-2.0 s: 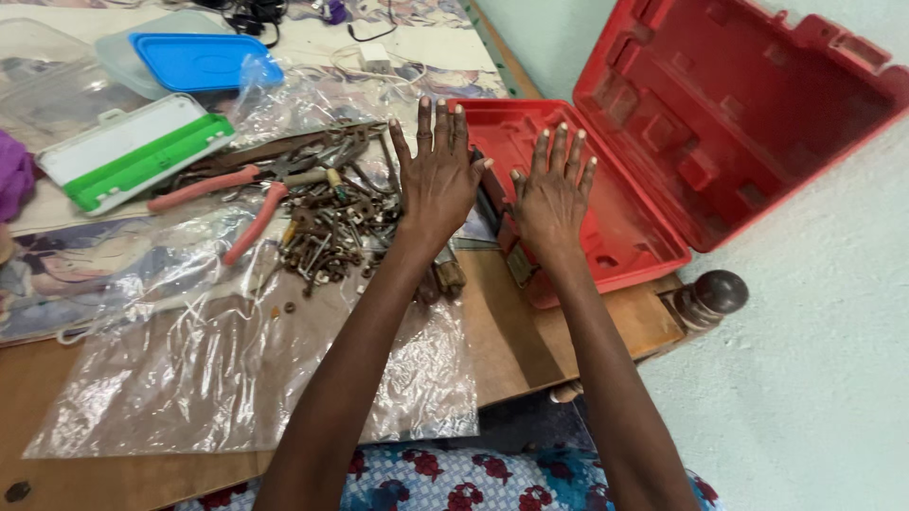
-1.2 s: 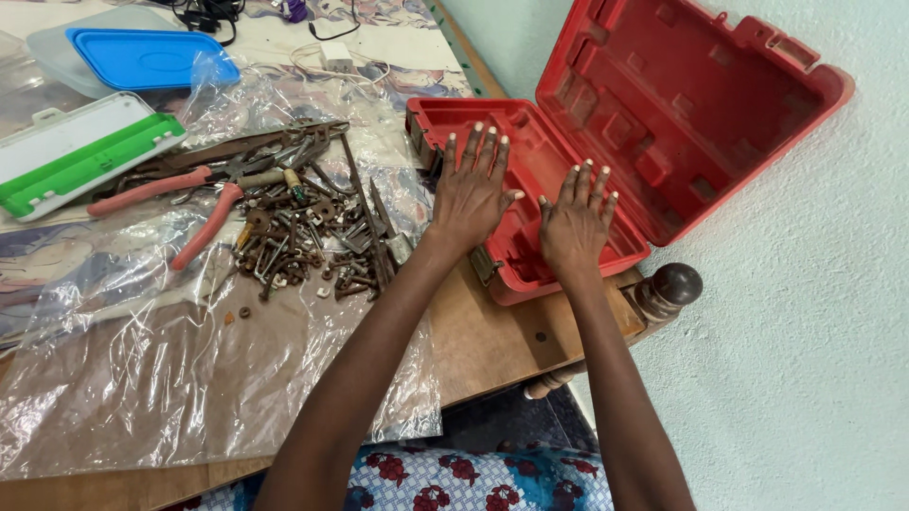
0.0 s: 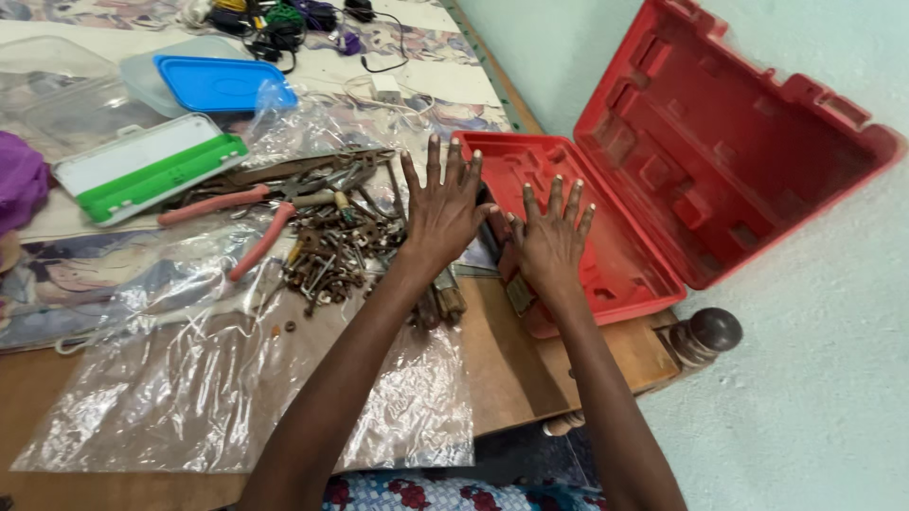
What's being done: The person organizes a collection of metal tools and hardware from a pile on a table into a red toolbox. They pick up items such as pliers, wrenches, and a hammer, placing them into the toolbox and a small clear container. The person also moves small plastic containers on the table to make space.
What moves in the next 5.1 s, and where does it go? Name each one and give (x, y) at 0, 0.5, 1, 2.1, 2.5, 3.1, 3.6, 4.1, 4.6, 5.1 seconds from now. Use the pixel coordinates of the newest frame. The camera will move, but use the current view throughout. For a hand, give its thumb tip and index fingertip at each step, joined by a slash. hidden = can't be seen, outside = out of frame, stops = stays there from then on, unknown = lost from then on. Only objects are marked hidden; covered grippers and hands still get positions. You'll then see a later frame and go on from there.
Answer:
green and white hinged case: (151, 169) (151, 169) (151, 169) (166, 167) (183, 169) (205, 154) (278, 111) (283, 134) stops
blue plastic lid: (224, 82) (224, 82) (224, 82) (213, 69) (195, 27) (335, 43) (402, 100) (384, 107) (384, 107) (412, 111)
small frosted plastic tub: (170, 74) (170, 74) (170, 74) (170, 74) (187, 51) (326, 61) (385, 119) stops
clear hinged clamshell container: (71, 97) (71, 97) (71, 97) (71, 97) (71, 97) (71, 97) (71, 97) (71, 97) outside outside
left hand: (496, 205)/(476, 151) (417, 200)/(392, 153) (204, 152)/(168, 119) (86, 135)/(61, 130) (104, 148)/(61, 135) (122, 110)/(121, 108) (221, 111)/(203, 67) (113, 162)/(109, 148) (143, 149)/(135, 134) (90, 9)/outside
right hand: (509, 216)/(529, 183) (445, 209)/(459, 181) (320, 182)/(319, 154) (181, 107)/(183, 97) (211, 54)/(211, 63) (354, 81)/(350, 77) (422, 136)/(418, 128) (310, 136)/(300, 123) (270, 163)/(268, 137) (438, 133)/(436, 129)

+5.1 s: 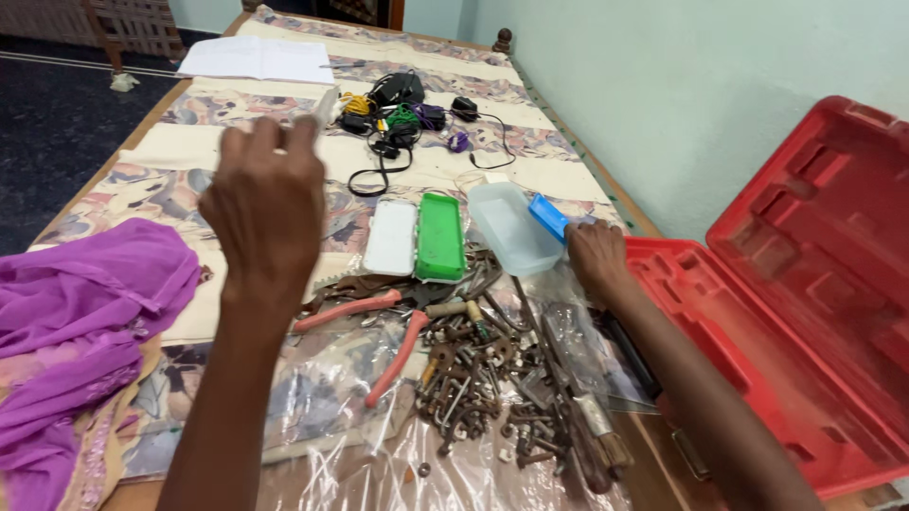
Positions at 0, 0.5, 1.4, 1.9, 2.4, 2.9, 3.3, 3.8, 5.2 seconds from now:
blue plastic lid: (551, 219) (563, 221) (569, 216) (566, 223) (554, 245) (548, 257) stops
small frosted plastic tub: (511, 227) (511, 227) (517, 218) (466, 146) (551, 218) (556, 231) (554, 234) (563, 243) (563, 243)
clear hinged clamshell container: (291, 142) (541, 373) (498, 408) (498, 408) (498, 408) (498, 408) (498, 408) (498, 408) (420, 320)
left hand: (305, 144)/(299, 126) (669, 463)/(683, 413) (533, 262)/(530, 259) (483, 188)/(486, 185) (522, 243)/(530, 237) (551, 266)/(546, 233) (538, 309)/(521, 295) (541, 287)/(526, 259) (365, 242)/(377, 230)
right hand: (578, 242)/(574, 236) (587, 254)/(586, 221) (585, 249)/(583, 242) (589, 256)/(573, 244) (583, 273)/(578, 271) (575, 266)/(562, 254) (578, 263)/(572, 248) (576, 258)/(583, 235) (479, 346)/(503, 317)

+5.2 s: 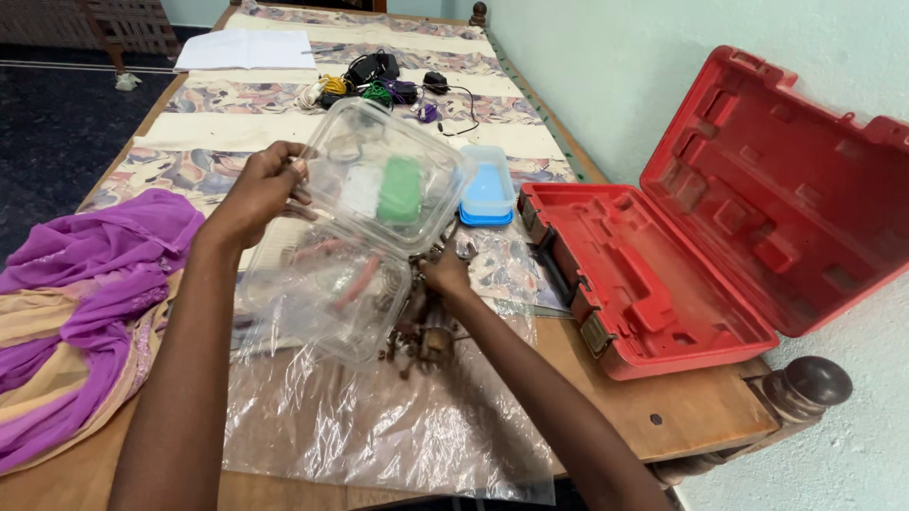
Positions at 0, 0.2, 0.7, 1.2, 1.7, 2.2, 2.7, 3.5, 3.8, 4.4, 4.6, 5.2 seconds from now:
clear hinged clamshell container: (362, 234) (398, 234) (550, 256) (581, 295) (571, 296) (565, 286) stops
wooden-handled file with metal collar: (438, 326) (438, 326) (438, 326) (438, 326) (438, 326) (438, 326) (438, 326) (438, 326) (438, 326) (450, 289) (443, 287) (446, 320)
left hand: (303, 164)/(314, 158) (349, 151)/(360, 150) (511, 185)/(522, 182) (557, 238)/(558, 226) (482, 259)/(493, 248) (457, 268)/(459, 263) (441, 277)/(437, 279) (452, 292)/(455, 288) (454, 288)/(452, 288) (413, 266)/(427, 244) (414, 263)/(425, 241) (410, 254)/(411, 224)
right hand: (422, 263)/(443, 243) (412, 256)/(415, 242) (552, 244)/(548, 216) (673, 277)/(705, 250) (635, 297)/(638, 285) (608, 295)/(649, 265) (634, 277)/(707, 272) (718, 298)/(752, 289) (624, 279)/(635, 256) (449, 319)/(445, 272) (445, 317)/(439, 271) (434, 304)/(431, 243)

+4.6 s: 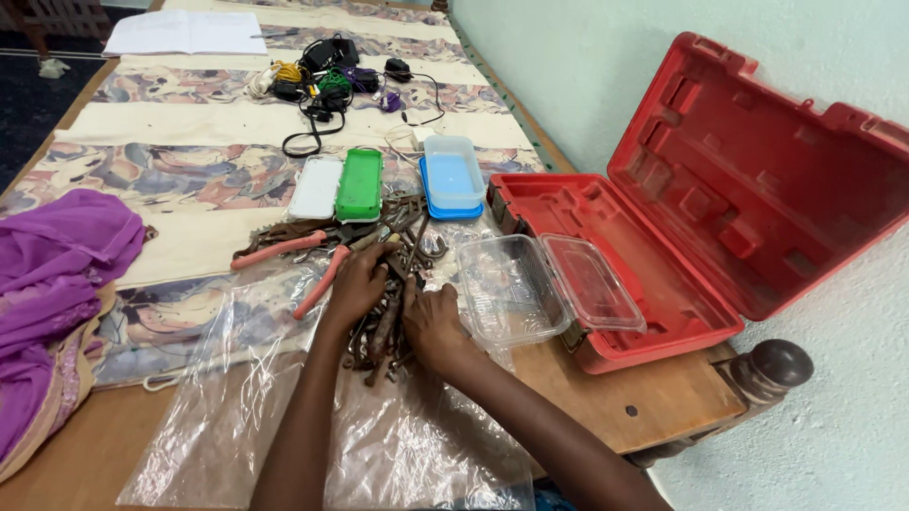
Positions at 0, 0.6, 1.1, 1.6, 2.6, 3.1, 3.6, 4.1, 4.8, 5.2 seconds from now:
wooden-handled file with metal collar: (415, 291) (417, 323) (529, 211) (631, 221) (640, 264) (638, 272) stops
pink-handled pliers: (325, 247) (325, 247) (325, 247) (325, 247) (325, 247) (325, 247) (317, 248) (307, 251) (310, 275) (307, 227)
left hand: (384, 267)/(395, 244) (379, 258)/(380, 227) (528, 261)/(516, 210) (654, 254)/(633, 226) (641, 270)/(642, 269) (478, 230)/(484, 213) (334, 255)/(318, 237) (334, 266)/(304, 245) (327, 288)/(303, 296) (325, 245)/(319, 229)
right hand: (417, 323)/(410, 275) (406, 310)/(401, 245) (513, 181)/(518, 157) (635, 224)/(630, 212) (669, 248)/(672, 235) (583, 207)/(580, 202) (376, 258)/(373, 243) (349, 280)/(353, 253) stops

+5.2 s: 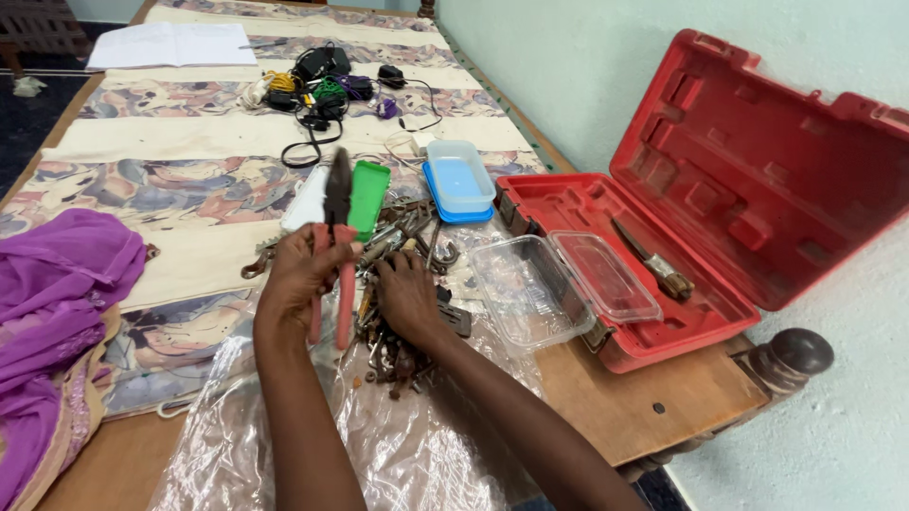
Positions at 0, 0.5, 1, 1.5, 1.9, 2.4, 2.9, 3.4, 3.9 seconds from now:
pink-handled pliers: (335, 234) (364, 214) (547, 199) (775, 192) (794, 228) (766, 218) (720, 179) (703, 195) (676, 211)
left hand: (355, 252)/(347, 236) (356, 204)/(356, 205) (544, 214)/(518, 173) (664, 242)/(647, 235) (756, 266)/(746, 255) (729, 250)/(726, 235) (656, 179)/(643, 150) (599, 238)/(583, 227) (596, 235)/(579, 230)
right hand: (378, 285)/(379, 263) (388, 239)/(403, 199) (553, 274)/(576, 185) (812, 223)/(785, 152) (845, 214)/(782, 196) (812, 224)/(739, 196) (780, 188)/(783, 163) (727, 221)/(740, 193) (671, 237)/(703, 212)

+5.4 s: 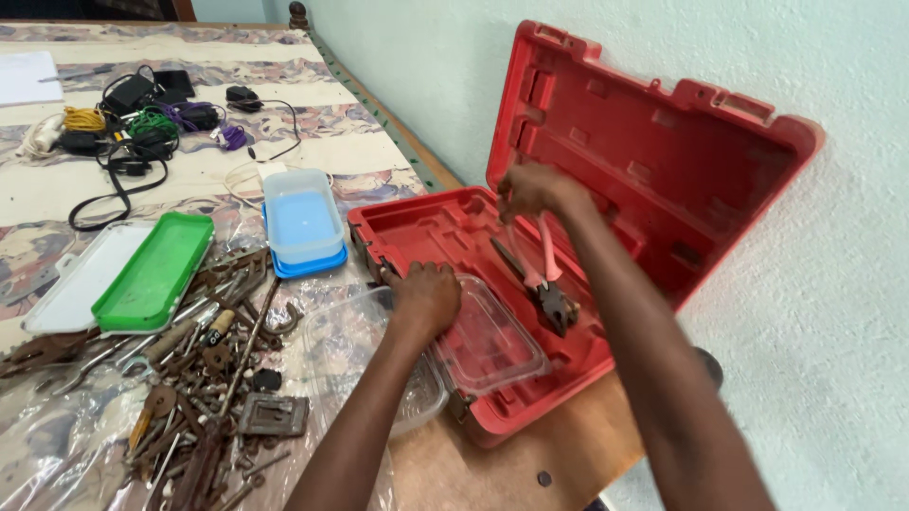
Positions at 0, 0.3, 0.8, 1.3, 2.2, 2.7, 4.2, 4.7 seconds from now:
clear hinged clamshell container: (426, 345) (427, 348) (426, 346) (426, 345) (416, 351) (416, 351) (429, 325) (403, 323)
pink-handled pliers: (540, 277) (514, 267) stops
long dark-handled screwdriver: (237, 383) (237, 383) (237, 383) (237, 383) (250, 372) (199, 380) (531, 261) (504, 271)
left hand: (456, 285)/(442, 275) (454, 283)/(441, 276) (456, 282)/(443, 275) (458, 283)/(445, 275) (241, 352)/(234, 346) (210, 353)/(220, 337) (436, 254)/(415, 242) (383, 234)/(397, 258)
right hand: (507, 224)/(508, 209) (472, 225)/(477, 219) (509, 252)/(503, 242) (514, 246)/(520, 242) (252, 351)/(253, 348) (203, 344)/(208, 328) (541, 276)/(534, 285) (524, 272)/(512, 277)

